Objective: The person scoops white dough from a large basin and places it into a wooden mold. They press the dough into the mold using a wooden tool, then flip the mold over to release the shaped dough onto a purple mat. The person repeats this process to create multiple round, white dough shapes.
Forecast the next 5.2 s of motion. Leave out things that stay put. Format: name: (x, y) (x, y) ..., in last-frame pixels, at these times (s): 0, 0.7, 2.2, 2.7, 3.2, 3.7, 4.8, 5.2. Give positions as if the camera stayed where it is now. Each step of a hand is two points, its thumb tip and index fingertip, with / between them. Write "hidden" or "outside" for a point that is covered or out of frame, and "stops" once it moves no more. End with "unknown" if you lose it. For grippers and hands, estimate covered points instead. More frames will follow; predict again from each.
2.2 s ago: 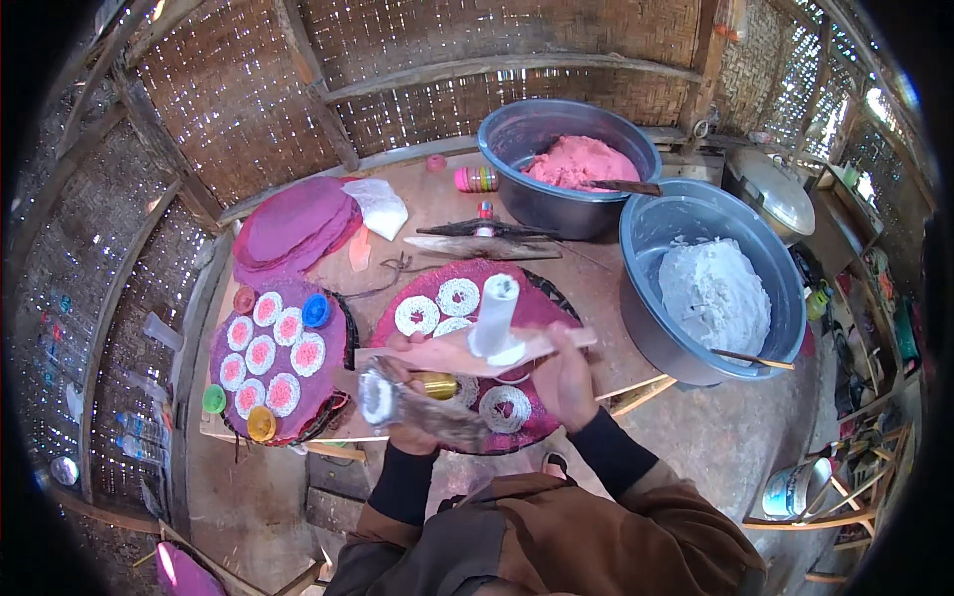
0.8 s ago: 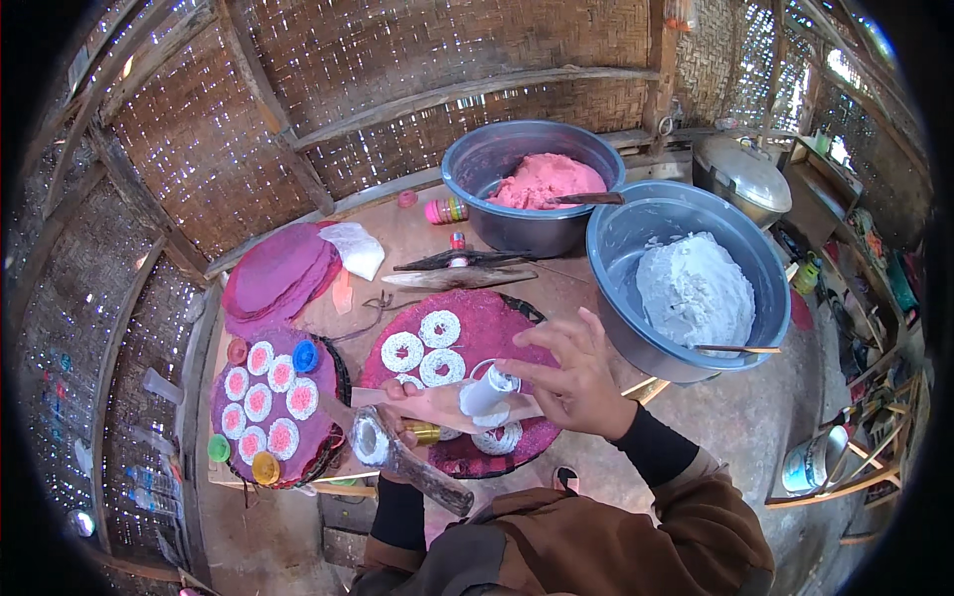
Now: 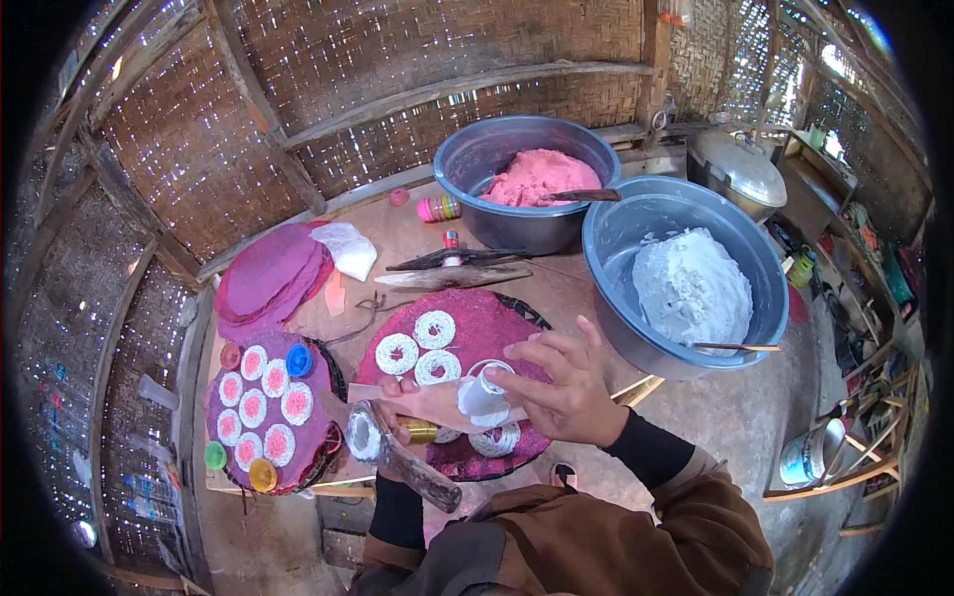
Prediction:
dark wooden press mold with brass cylinder: (385, 444) (386, 435) (430, 397) (504, 312) (467, 335) (439, 320) (443, 318) (381, 319)
pale wooden plunger with white piston: (468, 405) (471, 399) (452, 318) (491, 262) (413, 289) (441, 268) (407, 287) (489, 321)
wooden-handled spatula with white dough: (733, 347) (733, 347) (735, 293) (637, 281) (584, 317) (473, 273) (550, 388) (734, 323)
left hand: (388, 424)/(380, 409) (387, 416)/(384, 400) (414, 365)/(411, 350) (521, 289)/(469, 275) (462, 305)/(419, 280) (465, 299)/(411, 284) (429, 307)/(417, 292) (410, 329)/(395, 307)
right hand: (528, 392)/(496, 373) (536, 383)/(497, 379) (747, 307)/(750, 304) (664, 297)/(649, 291) (555, 338)/(525, 305) (534, 354)/(510, 297) (581, 424)/(564, 390) (727, 317)/(730, 304)

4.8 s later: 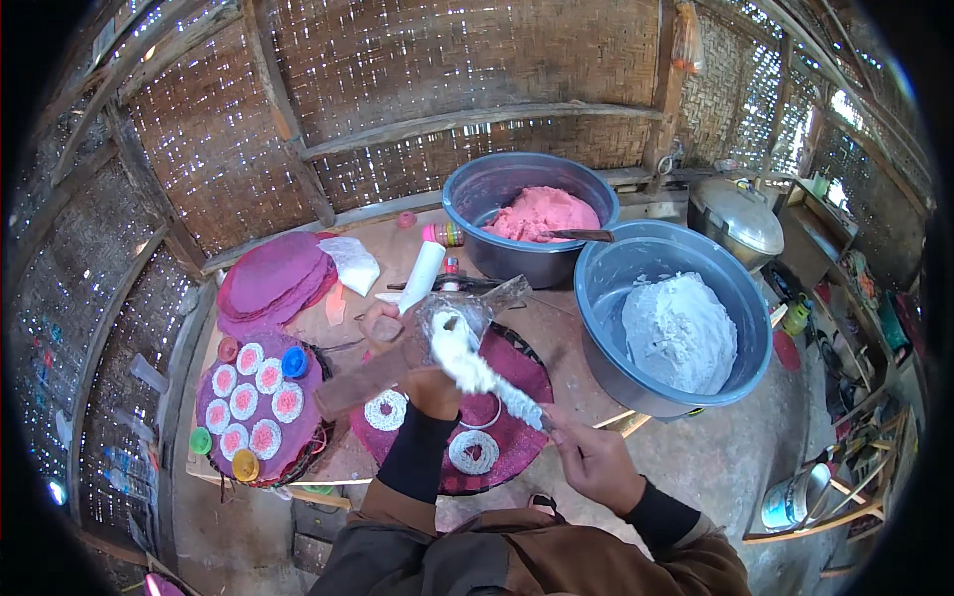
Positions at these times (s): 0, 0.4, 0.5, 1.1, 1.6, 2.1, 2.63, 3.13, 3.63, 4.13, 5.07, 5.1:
dark wooden press mold with brass cylinder: (435, 337) (379, 330) (377, 347) (419, 420) (455, 450) (501, 330) (518, 290) (559, 367) (470, 355) (487, 359) (428, 412) (428, 413)
pale wooden plunger with white piston: (405, 304) (478, 343) (488, 379) (563, 379) (483, 444) (541, 319) (547, 277) (594, 357) (508, 333) (521, 342) (439, 392) (438, 392)
wooden-handled spatula with white dough: (529, 411) (715, 364) stops
thin white ring: (477, 407) (477, 407) (477, 407) (477, 407) (477, 407) (477, 407) (477, 407) (477, 407) (477, 407) (456, 422) stops
left hand: (424, 325)/(414, 310) (405, 342)/(392, 321) (399, 350)/(391, 317) (439, 421)/(430, 402) (492, 486)/(480, 454) (405, 480)/(396, 480) (421, 489)/(406, 474) (363, 436)/(355, 415) (394, 357)/(355, 322) (445, 407)/(422, 367) (341, 361)/(355, 371) (339, 361)/(353, 373)
right hand: (555, 446)/(541, 413) (706, 357)/(710, 345) (651, 365)/(643, 353) (562, 385)/(539, 374) (488, 503)/(497, 411) (551, 373)/(518, 366) (547, 321)/(521, 330) (582, 428)/(557, 410) (542, 406)/(534, 406) (547, 414)/(535, 408) (484, 401)/(511, 424) (482, 403)/(511, 422)

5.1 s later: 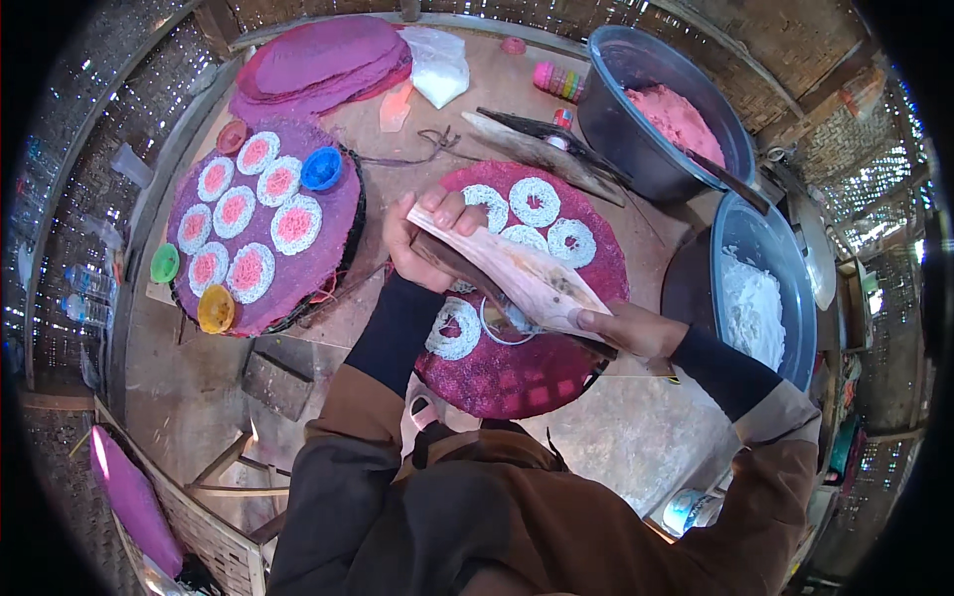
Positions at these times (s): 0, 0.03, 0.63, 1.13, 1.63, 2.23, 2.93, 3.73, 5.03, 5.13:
dark wooden press mold with brass cylinder: (504, 302) (503, 303) (520, 299) (477, 292) (514, 272) (446, 284) (454, 286) (409, 285) (485, 377) (481, 377)
pale wooden plunger with white piston: (529, 280) (528, 281) (544, 279) (499, 277) (550, 247) (466, 247) (475, 248) (422, 244) (504, 355) (497, 355)
thin white ring: (508, 316) (508, 316) (508, 316) (508, 316) (508, 316) (503, 315) (504, 311) (512, 307) (497, 374) (497, 374)
left hand: (405, 190)/(424, 212) (402, 189)/(420, 213) (430, 201)/(438, 221) (386, 197)/(396, 219) (540, 298)/(554, 245) (499, 290)/(489, 243) (507, 296)/(496, 247) (470, 284)/(458, 248) (347, 251)/(380, 291) (347, 255)/(376, 298)
right hand: (576, 314)/(576, 343) (573, 314)/(576, 340) (591, 308)/(614, 336) (546, 319)/(586, 338) (616, 291)/(595, 324) (483, 294)/(482, 261) (513, 282)/(510, 265) (505, 339)/(541, 278) (550, 377)/(583, 412) (541, 380)/(580, 410)

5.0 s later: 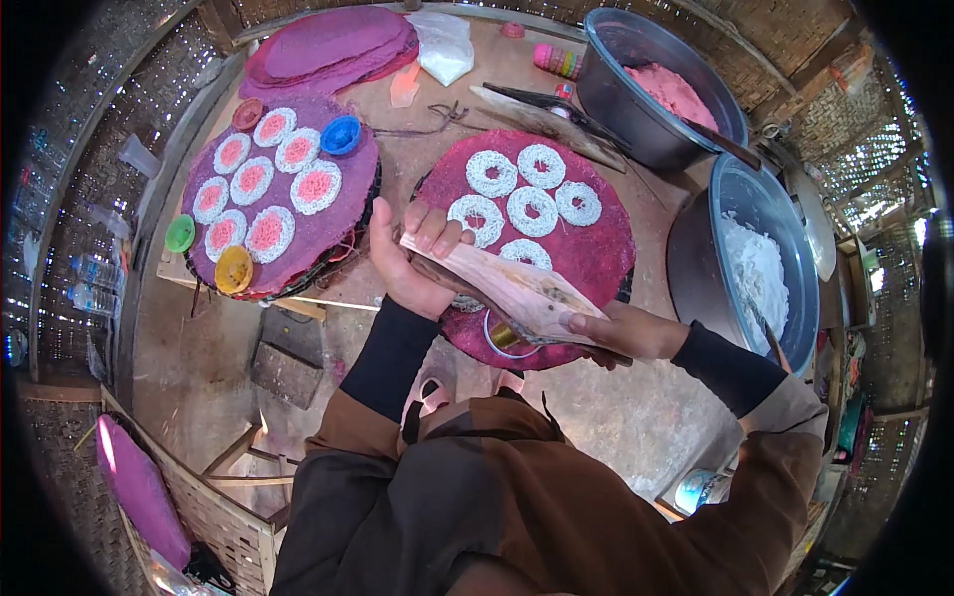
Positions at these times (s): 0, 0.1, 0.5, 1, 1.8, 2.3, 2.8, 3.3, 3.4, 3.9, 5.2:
dark wooden press mold with brass cylinder: (507, 317) (502, 318) (515, 323) (510, 303) (546, 278) (534, 280) (548, 308) (518, 312) (544, 337) (484, 286) (575, 302)
pale wooden plunger with white piston: (525, 295) (517, 296) (536, 300) (532, 285) (580, 274) (563, 268) (646, 307) (816, 338) (812, 312) (557, 174) (590, 196)
wooden-handled spatula with white dough: (771, 337) (771, 337) (771, 337) (771, 337) (771, 337) (771, 337) (771, 337) (773, 348) (773, 351) (775, 362) (774, 337)
left hand: (372, 198)/(405, 234) (372, 202)/(400, 241) (400, 218)/(417, 253) (391, 203)/(408, 244) (521, 307)/(527, 295) (554, 314)/(547, 257) (578, 334)/(607, 285) (533, 356)/(550, 318) (567, 369)/(586, 328) (571, 267)/(565, 231) (581, 256)/(592, 227)
right hand: (569, 319)/(601, 360) (560, 322)/(597, 358) (576, 324)/(618, 359) (568, 323)/(612, 328) (612, 325)/(611, 320) (606, 326)/(601, 322) (671, 136)/(670, 94) (859, 287)/(872, 274) (888, 288)/(891, 287) (752, 304)/(762, 304) (757, 338)/(758, 340)

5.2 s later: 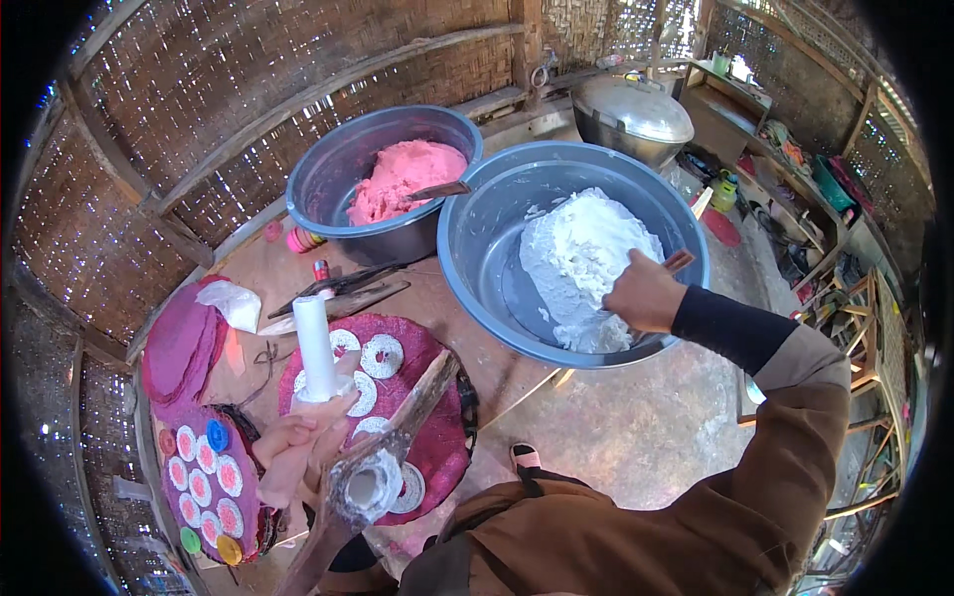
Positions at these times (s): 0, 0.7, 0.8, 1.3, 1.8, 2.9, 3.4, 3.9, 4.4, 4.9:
dark wooden press mold with brass cylinder: (367, 481) (374, 417) (367, 412) (326, 416) (359, 384) (325, 464) (386, 505) (348, 468) (360, 483) (348, 496)
pale wooden plunger with white piston: (319, 405) (290, 358) (281, 359) (280, 371) (307, 346) (451, 408) (374, 499) (353, 432) (362, 460) (347, 477)
wooden-handled spatula with white dough: (653, 280) (500, 424) (479, 431) (467, 414) (462, 415) (648, 297) stops
left hand: (352, 444)/(333, 428) (361, 382)/(344, 364) (345, 380)/(333, 360) (319, 404)/(317, 366) (351, 372)/(334, 349) (354, 458)/(328, 439) (441, 525)/(411, 481) (218, 459)/(241, 401) (255, 442)/(275, 461) (243, 458)/(264, 474)
right hand: (627, 308)/(632, 307) (464, 460)/(426, 433) (486, 472)/(449, 448) (496, 454)/(488, 439) (491, 461)/(480, 444) (451, 426)/(433, 408) (423, 552)/(382, 463) (412, 463)/(444, 481) (411, 454)/(471, 462) (385, 471)/(453, 483)

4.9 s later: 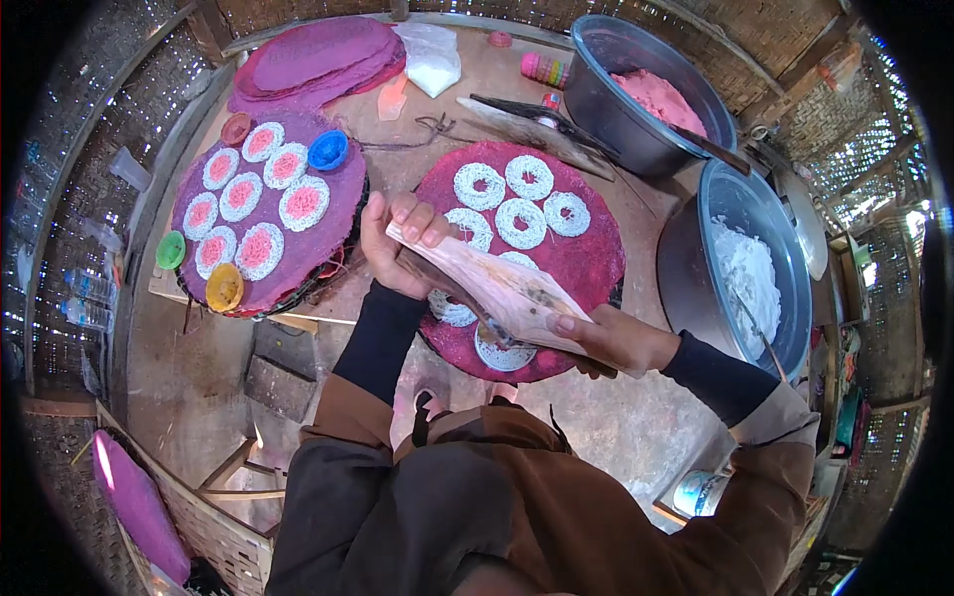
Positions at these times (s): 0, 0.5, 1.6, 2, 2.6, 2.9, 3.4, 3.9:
dark wooden press mold with brass cylinder: (492, 317) (529, 303) (489, 278) (478, 267) (505, 255) (626, 226) (670, 244) (658, 246)
pale wooden plunger with white piston: (511, 297) (566, 290) (509, 239) (499, 228) (535, 224) (667, 220) (708, 244) (693, 242)
thin white ring: (504, 341) (504, 341) (510, 336) (564, 311) (571, 279) (574, 264) stops
left hand: (375, 192)/(394, 227) (399, 196)/(488, 185) (531, 299)/(523, 250) (522, 280)/(515, 237) (550, 284)/(538, 227) (602, 281)/(595, 233) (599, 339)/(599, 322) (498, 401)/(523, 387)
right hand: (558, 318)/(589, 371) (621, 323)/(637, 373) (496, 369)/(536, 302) (545, 339)/(584, 280) (626, 261)/(602, 241) (654, 325)/(638, 296) (677, 335)/(667, 309) (671, 325)/(655, 308)

